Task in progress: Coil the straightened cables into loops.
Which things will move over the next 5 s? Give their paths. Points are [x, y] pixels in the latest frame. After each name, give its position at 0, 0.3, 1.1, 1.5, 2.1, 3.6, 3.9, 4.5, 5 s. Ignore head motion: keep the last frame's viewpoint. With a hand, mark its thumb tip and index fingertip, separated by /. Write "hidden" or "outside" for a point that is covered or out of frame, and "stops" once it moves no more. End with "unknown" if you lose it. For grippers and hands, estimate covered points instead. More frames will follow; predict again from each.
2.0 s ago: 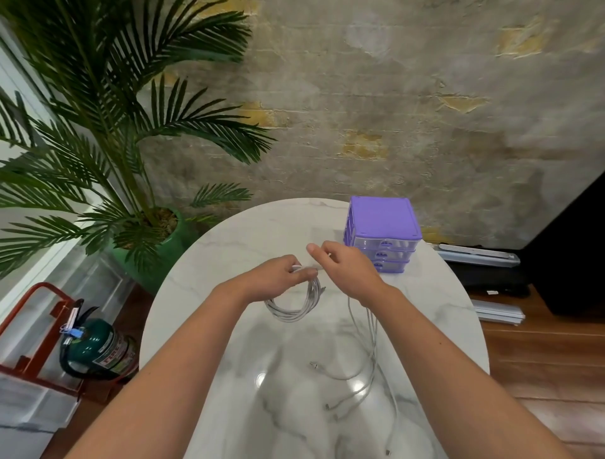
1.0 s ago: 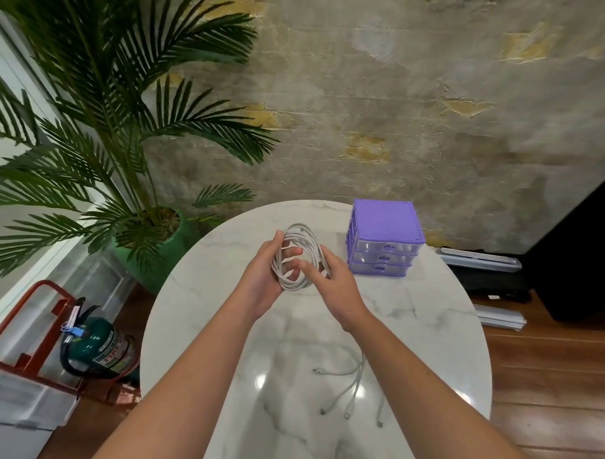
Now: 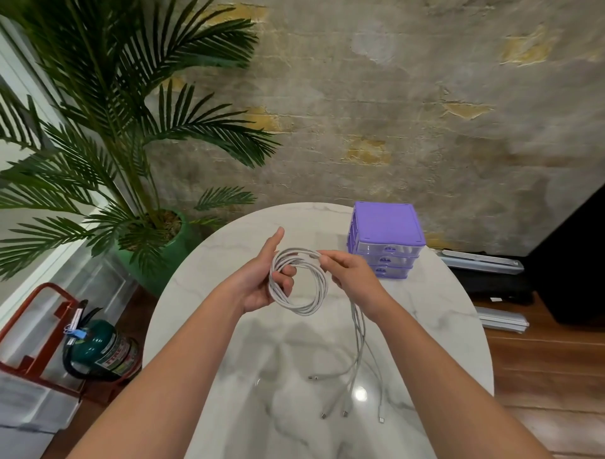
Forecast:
bundle of white cables: [300, 281] [303, 270] [291, 283] [289, 279] [288, 261] [290, 269] [289, 270] [286, 275] [281, 266]
left hand: [288, 230]/[301, 259] [291, 232]/[290, 248] [284, 251]/[287, 263] [291, 240]/[286, 252] [284, 223]/[281, 236] [283, 232]/[276, 241] [283, 234]/[276, 244] [284, 237]/[274, 246] [256, 225]/[251, 235]
right hand: [322, 258]/[313, 255] [321, 256]/[305, 274] [321, 253]/[312, 254] [325, 260]/[317, 248] [308, 252]/[293, 268] [283, 283]/[301, 277] [293, 277]/[299, 276] [304, 269]/[297, 276] [305, 283]/[302, 284]

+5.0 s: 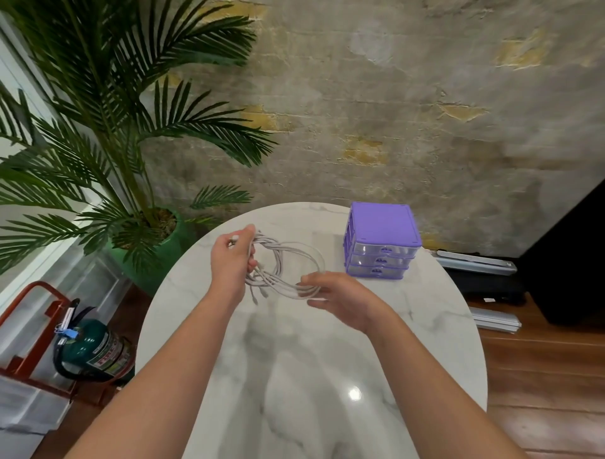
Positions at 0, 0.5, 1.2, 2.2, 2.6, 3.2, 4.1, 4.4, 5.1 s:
bundle of white cables: [277, 267] [271, 258] [285, 267] [293, 283] [306, 274] [306, 276] [292, 273] [290, 277] [309, 271]
left hand: [252, 225]/[247, 235] [257, 225]/[246, 232] [276, 226]/[268, 244] [294, 234]/[299, 253] [296, 239]/[303, 261] [300, 246]/[305, 253] [282, 248]/[289, 255] [292, 243]/[284, 254] [299, 264]/[278, 252]
right hand: [301, 284]/[299, 284] [329, 252]/[330, 267] [292, 268]/[299, 292] [297, 273]/[303, 262] [306, 261]/[311, 253] [325, 255]/[318, 262] [301, 273]/[304, 284] [291, 282]/[299, 290] [322, 270]/[330, 277]

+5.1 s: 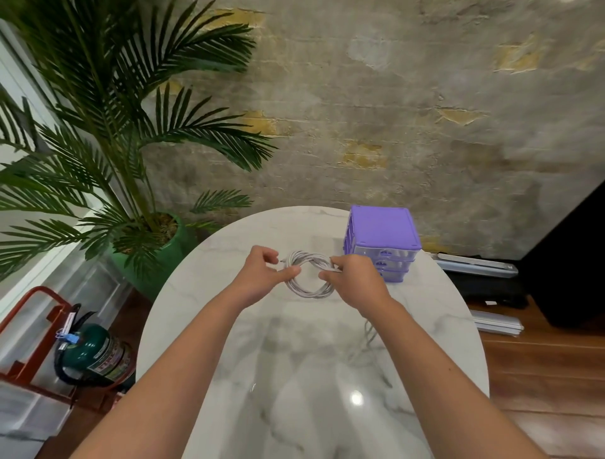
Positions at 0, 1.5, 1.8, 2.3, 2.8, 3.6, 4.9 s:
bundle of white cables: [309, 274] [304, 267] [284, 241] [293, 253] [307, 282] [309, 285] [312, 289]
left hand: [299, 267]/[278, 256] [281, 231]/[281, 268] [249, 216]/[257, 251] [263, 226]/[268, 261] [288, 248]/[284, 284] [290, 251]/[285, 285] [305, 257]/[298, 288]
right hand: [321, 273]/[330, 280] [336, 268]/[338, 277] [331, 297]/[332, 303] [337, 284]/[338, 292] [331, 277]/[326, 292] [327, 278]/[323, 274] [330, 287]/[321, 277]

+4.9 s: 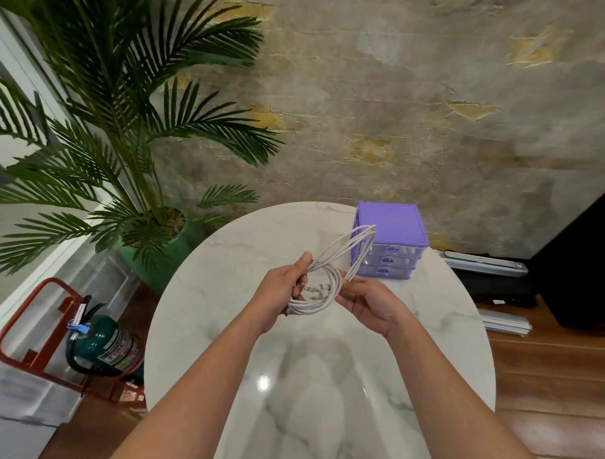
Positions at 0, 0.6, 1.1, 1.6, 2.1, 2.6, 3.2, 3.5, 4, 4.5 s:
bundle of white cables: [318, 285] [318, 284] [316, 279] [304, 268] [280, 242] [301, 256] [289, 243] [295, 253] [295, 252] [291, 260]
left hand: [312, 253]/[304, 283] [303, 250]/[306, 280] [313, 255]/[297, 275] [298, 246]/[281, 268] [267, 216]/[251, 245] [297, 235]/[282, 256] [275, 217]/[266, 244] [296, 243]/[288, 254] [299, 227]/[279, 251] [275, 209]/[277, 247]
right hand: [336, 282]/[327, 273] [328, 284]/[314, 287] [302, 293]/[315, 284] [301, 282]/[298, 306] [302, 310]/[306, 332] [297, 284]/[307, 270] [302, 276]/[303, 283] [315, 267]/[309, 276] [306, 260]/[312, 277] [330, 248]/[316, 253]

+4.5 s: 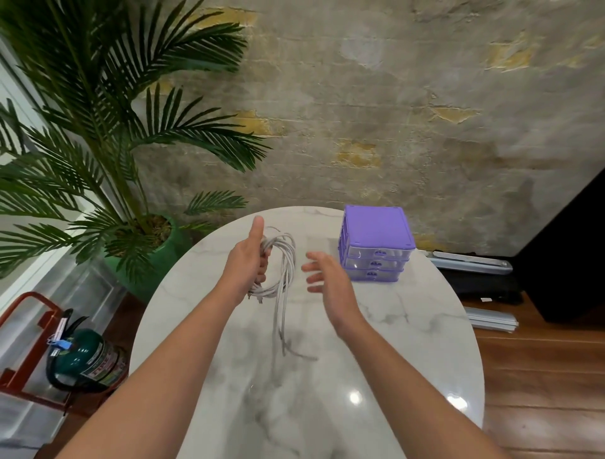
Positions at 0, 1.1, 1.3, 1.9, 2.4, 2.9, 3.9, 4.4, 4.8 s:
bundle of white cables: [277, 268] [280, 266] [272, 265] [275, 267] [279, 269] [280, 271] [300, 298] [289, 280] [303, 295]
left hand: [259, 216]/[263, 254] [295, 243]/[271, 257] [284, 245]/[260, 257] [268, 226]/[261, 256] [274, 229]/[273, 255] [266, 234]/[269, 258] [310, 272]/[299, 278] [286, 251]/[275, 265] [310, 272]/[302, 277]
right hand: [316, 254]/[303, 260] [273, 292]/[272, 306] [271, 287]/[270, 310] [280, 280]/[287, 288] [291, 285]/[289, 301] [291, 282]/[297, 307] [332, 270]/[317, 262] [330, 288]/[327, 296] [328, 263]/[328, 268]

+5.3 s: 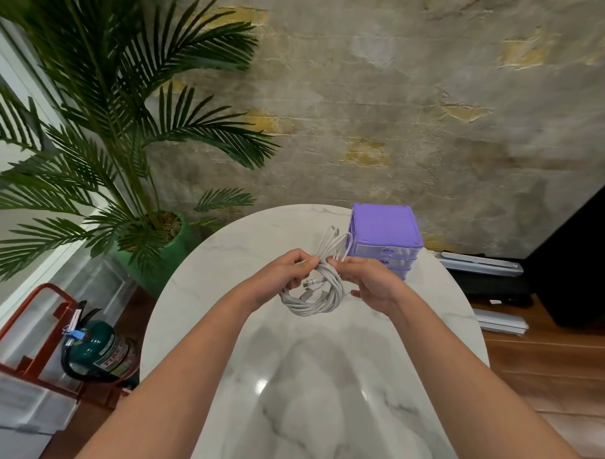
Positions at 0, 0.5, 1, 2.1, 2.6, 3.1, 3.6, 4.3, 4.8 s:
bundle of white cables: [316, 285] [326, 284] [324, 289] [300, 280] [284, 260] [302, 273] [298, 273] [300, 269] [296, 283]
left hand: [318, 259]/[311, 269] [332, 261]/[323, 269] [332, 255]/[322, 268] [303, 254]/[289, 260] [278, 228]/[269, 243] [301, 247]/[296, 252] [313, 257]/[295, 253] [308, 244]/[291, 256] [276, 233]/[286, 272]
right hand: [326, 262]/[323, 268] [334, 264]/[332, 266] [336, 269]/[321, 271] [307, 292]/[302, 315] [298, 314]/[303, 327] [321, 290]/[322, 295] [313, 270]/[313, 293] [316, 283]/[319, 293] [318, 261]/[309, 254]

